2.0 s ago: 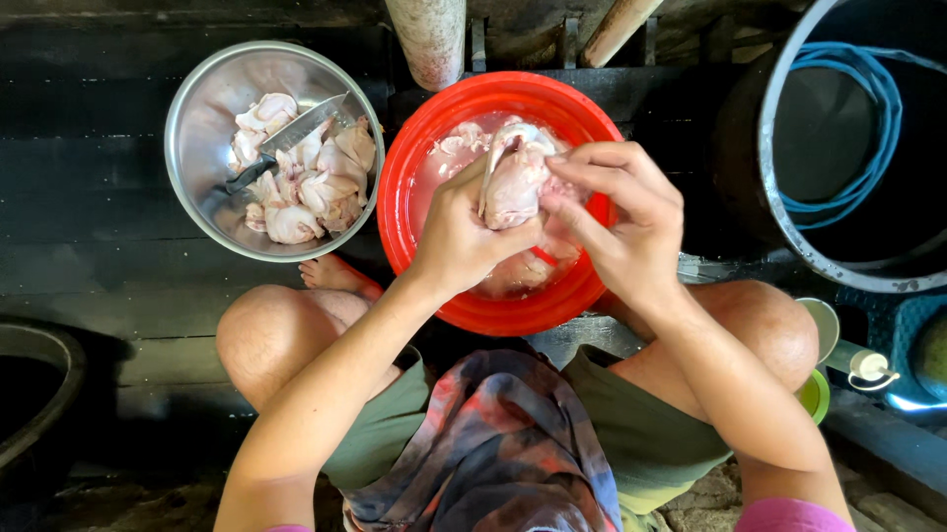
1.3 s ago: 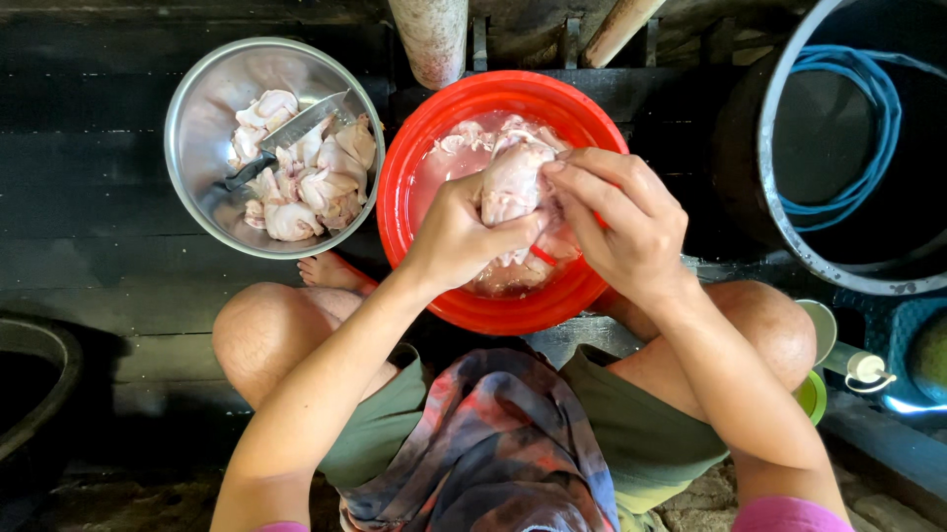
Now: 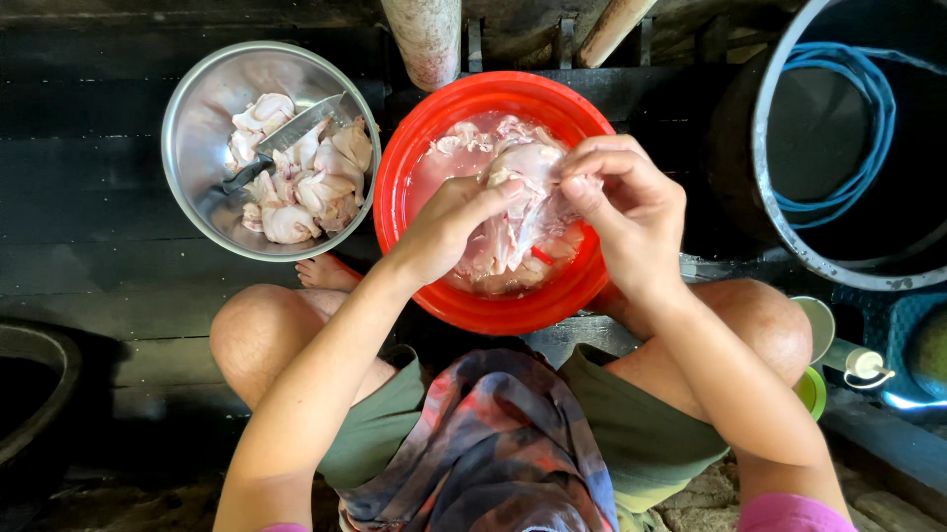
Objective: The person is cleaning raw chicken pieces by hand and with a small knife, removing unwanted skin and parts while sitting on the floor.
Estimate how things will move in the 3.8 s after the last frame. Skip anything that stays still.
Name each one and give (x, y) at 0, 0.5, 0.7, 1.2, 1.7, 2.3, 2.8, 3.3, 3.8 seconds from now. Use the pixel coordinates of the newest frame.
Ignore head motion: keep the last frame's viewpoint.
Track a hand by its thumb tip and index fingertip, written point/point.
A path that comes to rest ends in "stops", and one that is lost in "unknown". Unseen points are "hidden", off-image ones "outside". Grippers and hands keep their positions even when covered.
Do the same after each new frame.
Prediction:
raw chicken thigh piece: (524, 195) (528, 195) (532, 196) (513, 183) (486, 151) (503, 146) (504, 128) (469, 93) (505, 114)
left hand: (522, 181)/(516, 235) (519, 172)/(512, 234) (520, 177)/(513, 237) (490, 166)/(498, 197) (449, 124)/(478, 136) (430, 127)/(477, 131) (434, 140)/(485, 135) (452, 131)/(477, 101) (497, 141)/(512, 123)
right hand: (561, 177)/(564, 177) (579, 157)/(583, 157) (578, 158)/(583, 155) (630, 124)/(611, 116) (653, 123)/(579, 126) (554, 188)/(546, 187) (544, 233)/(556, 238) (585, 124)/(573, 123) (535, 156)/(542, 147)

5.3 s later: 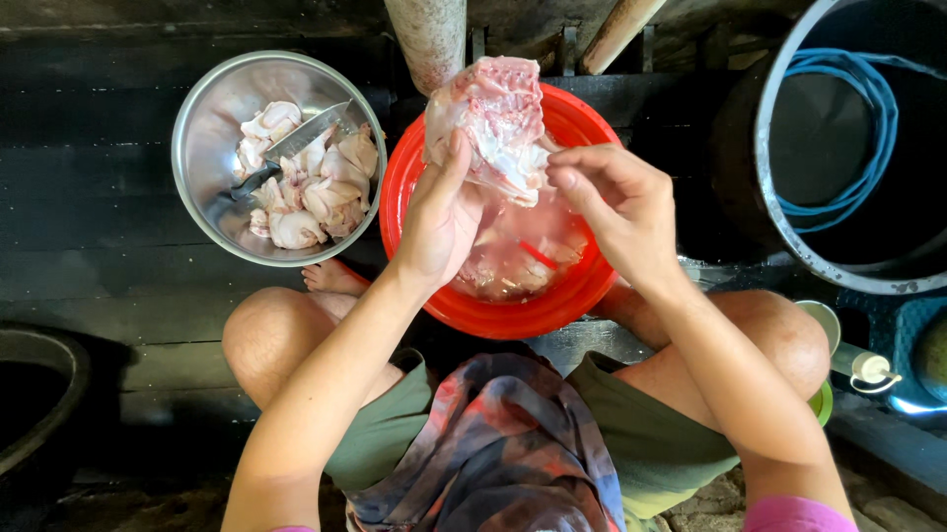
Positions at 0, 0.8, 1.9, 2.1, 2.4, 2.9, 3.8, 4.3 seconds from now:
raw chicken thigh piece: (491, 126) (514, 137) (532, 165) (527, 148) (530, 154) (499, 157) (507, 160) (508, 161)
left hand: (456, 125)/(496, 110) (498, 146)/(531, 144) (531, 175)/(497, 229) (522, 158)/(500, 212) (557, 167)/(540, 191) (528, 168)/(513, 178) (544, 164)/(521, 170) (542, 159)/(519, 169)
right hand: (558, 173)/(553, 157) (559, 172)/(566, 144) (561, 161)/(564, 137) (571, 166)/(570, 129) (561, 154)/(568, 120) (528, 195)/(543, 134) (544, 162)/(546, 142) (550, 163)/(550, 149)

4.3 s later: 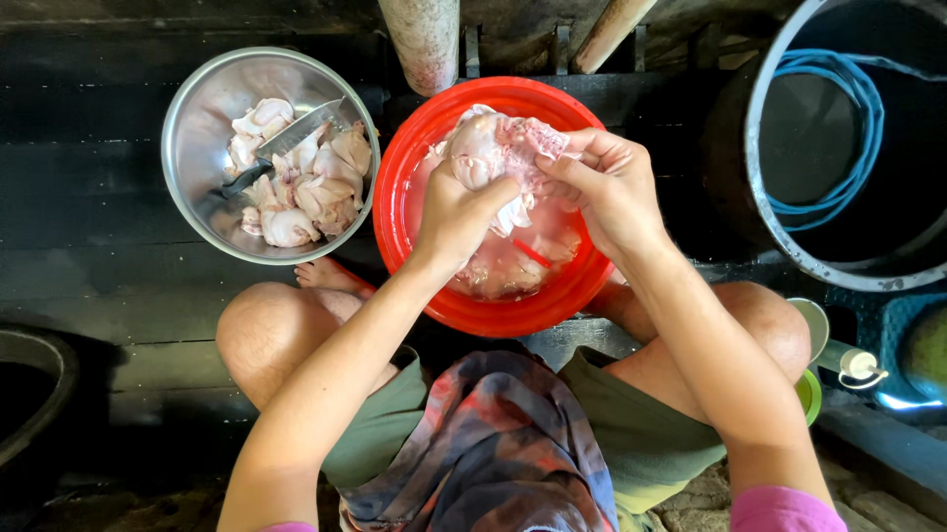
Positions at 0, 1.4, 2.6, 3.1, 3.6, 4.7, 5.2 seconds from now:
raw chicken thigh piece: (503, 158) (497, 165) (501, 175) (504, 178) stops
left hand: (537, 156)/(514, 166) (534, 140)/(513, 144) (524, 167)/(517, 176) (538, 169)/(522, 190) (513, 173)/(503, 221) (514, 162)/(504, 201) (505, 179)/(494, 211)
right hand: (545, 161)/(545, 147) (573, 131)/(543, 144) (553, 152)/(545, 140) (557, 152)/(553, 144) (547, 156)/(544, 128) (545, 171)/(533, 163) (558, 156)/(552, 150)

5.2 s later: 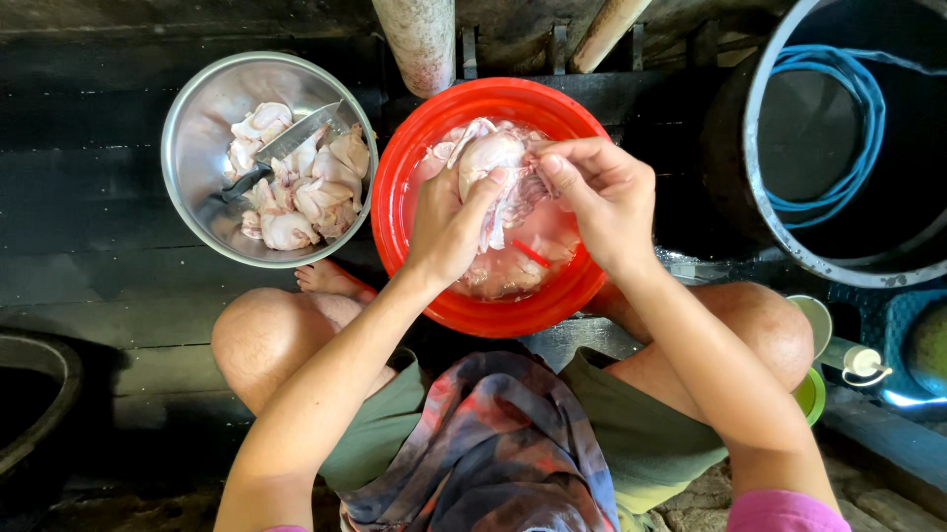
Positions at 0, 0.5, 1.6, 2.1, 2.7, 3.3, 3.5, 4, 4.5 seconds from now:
left hand: (498, 179)/(487, 211) (508, 168)/(493, 207) (514, 171)/(495, 221) (509, 150)/(498, 214) (502, 164)/(499, 197) (496, 168)/(489, 204) (491, 164)/(485, 204) (497, 169)/(486, 210) (502, 172)/(488, 212)
right hand: (550, 155)/(545, 149) (560, 151)/(552, 153) (539, 177)/(538, 171) (591, 140)/(576, 138) (522, 179)/(516, 166) (533, 167)/(530, 156) (528, 172)/(525, 149) (534, 166)/(531, 158) (545, 160)/(544, 164)

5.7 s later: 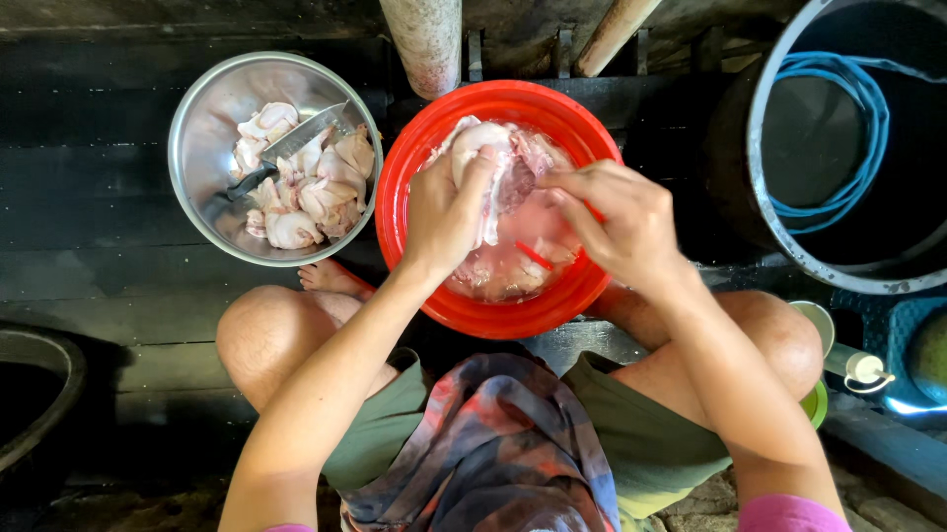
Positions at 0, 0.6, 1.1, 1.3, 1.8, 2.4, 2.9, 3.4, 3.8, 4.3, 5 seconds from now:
raw chicken thigh piece: (496, 170) (505, 177) (513, 185) (509, 182) (510, 182) (505, 182) (511, 182) (512, 183) (510, 182) (505, 175) (512, 181)
left hand: (493, 143)/(499, 165) (513, 173)/(503, 191) (526, 182)/(509, 203) (521, 182)/(507, 197) (521, 176)/(503, 202) (514, 175)/(501, 196) (515, 180)/(496, 203) (515, 178)/(499, 203) (506, 168)/(493, 209) (505, 168)/(486, 198) (504, 159)/(492, 204)
right hand: (546, 190)/(537, 182) (537, 171)/(534, 149) (546, 168)/(542, 162) (548, 165)/(543, 160) (552, 165)/(553, 149) (535, 181)/(533, 164) (544, 174)/(543, 168) (562, 160)/(559, 152) (595, 138)/(562, 143) (551, 165)/(542, 149) (578, 138)/(569, 133)

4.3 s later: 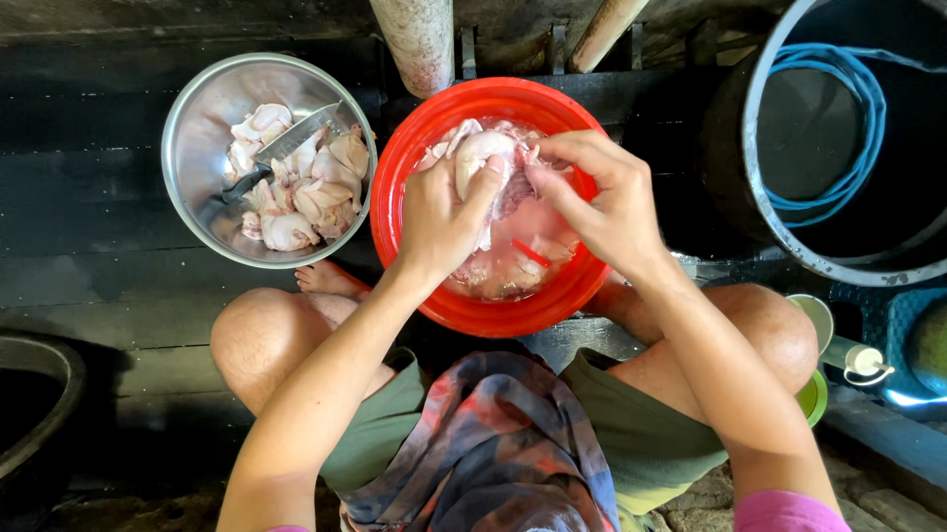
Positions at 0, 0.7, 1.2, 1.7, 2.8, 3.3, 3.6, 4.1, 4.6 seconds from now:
raw chicken thigh piece: (496, 174) (502, 180) (488, 171) (507, 158) (493, 167) (511, 208) (503, 213) (507, 212) (512, 191)
left hand: (495, 167)/(478, 198) (493, 159)/(483, 204) (464, 132)/(485, 134) (502, 157)/(502, 187) (498, 158)/(489, 151) (508, 204)/(503, 196) (501, 214)/(498, 204) (505, 216)/(504, 199) (500, 162)/(503, 164)
right hand: (542, 164)/(533, 147) (569, 135)/(560, 131) (550, 161)/(550, 144) (530, 164)/(528, 144) (498, 170)/(505, 149) (510, 207)/(518, 196) (504, 217)/(513, 213) (506, 213)/(511, 212) (523, 169)/(523, 180)

